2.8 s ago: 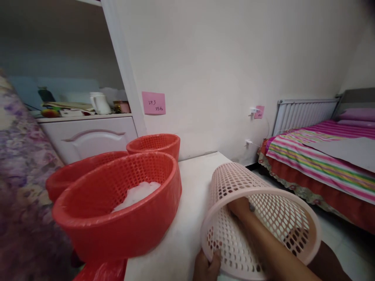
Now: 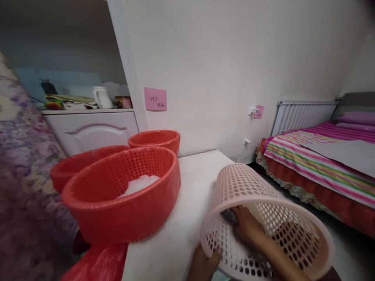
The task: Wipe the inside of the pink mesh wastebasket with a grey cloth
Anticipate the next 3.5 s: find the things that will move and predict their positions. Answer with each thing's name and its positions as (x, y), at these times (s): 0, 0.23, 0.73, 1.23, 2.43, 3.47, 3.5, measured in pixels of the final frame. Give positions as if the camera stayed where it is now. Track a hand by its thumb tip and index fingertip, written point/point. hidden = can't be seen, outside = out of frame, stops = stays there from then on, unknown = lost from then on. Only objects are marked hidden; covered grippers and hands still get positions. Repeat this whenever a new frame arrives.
pink mesh wastebasket: (258, 217) (258, 221) (252, 218) (251, 215) (249, 215) (252, 215) (252, 215)
grey cloth: (229, 216) (231, 264) (241, 230) (247, 206) stops
left hand: (221, 249)/(221, 241) (219, 245)/(220, 245) (205, 240)/(207, 231) (222, 250)/(220, 247) (217, 248)/(215, 243) (219, 248)/(218, 244) (219, 248)/(218, 245)
right hand: (241, 227)/(227, 209) outside/(228, 254) (237, 202)/(228, 195) (225, 203)/(220, 196) (224, 202)/(219, 194) (223, 196)/(219, 193) (223, 196)/(219, 193)

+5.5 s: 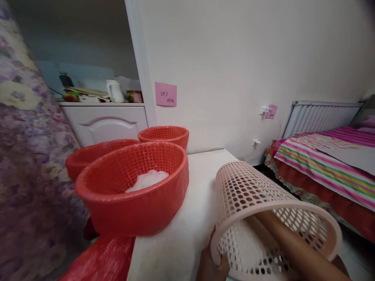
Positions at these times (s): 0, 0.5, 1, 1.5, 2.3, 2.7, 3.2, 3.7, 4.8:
pink mesh wastebasket: (267, 219) (267, 218) (267, 217) (267, 219) (271, 220) (269, 221) (270, 223) (274, 227) (278, 224)
grey cloth: hidden hidden hidden (246, 266) (250, 208) (246, 230) (240, 258) (246, 205) (245, 263)
left hand: (226, 257)/(220, 232) (230, 251)/(219, 227) (235, 257)/(233, 247) (219, 240)/(216, 234) (227, 253)/(227, 259) (229, 252)/(228, 257) (231, 255)/(229, 257) (220, 246)/(220, 240) (229, 249)/(228, 256)

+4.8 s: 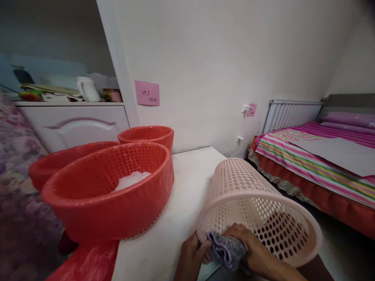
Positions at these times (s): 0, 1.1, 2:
pink mesh wastebasket: (253, 211) (243, 208) (240, 208)
grey cloth: (226, 250) hidden (224, 202)
left hand: (211, 239)/(211, 246) (210, 242)/(210, 250) (201, 237)/(200, 242)
right hand: (240, 259)/(223, 246) (217, 192)/(217, 188) (229, 204)/(221, 194)

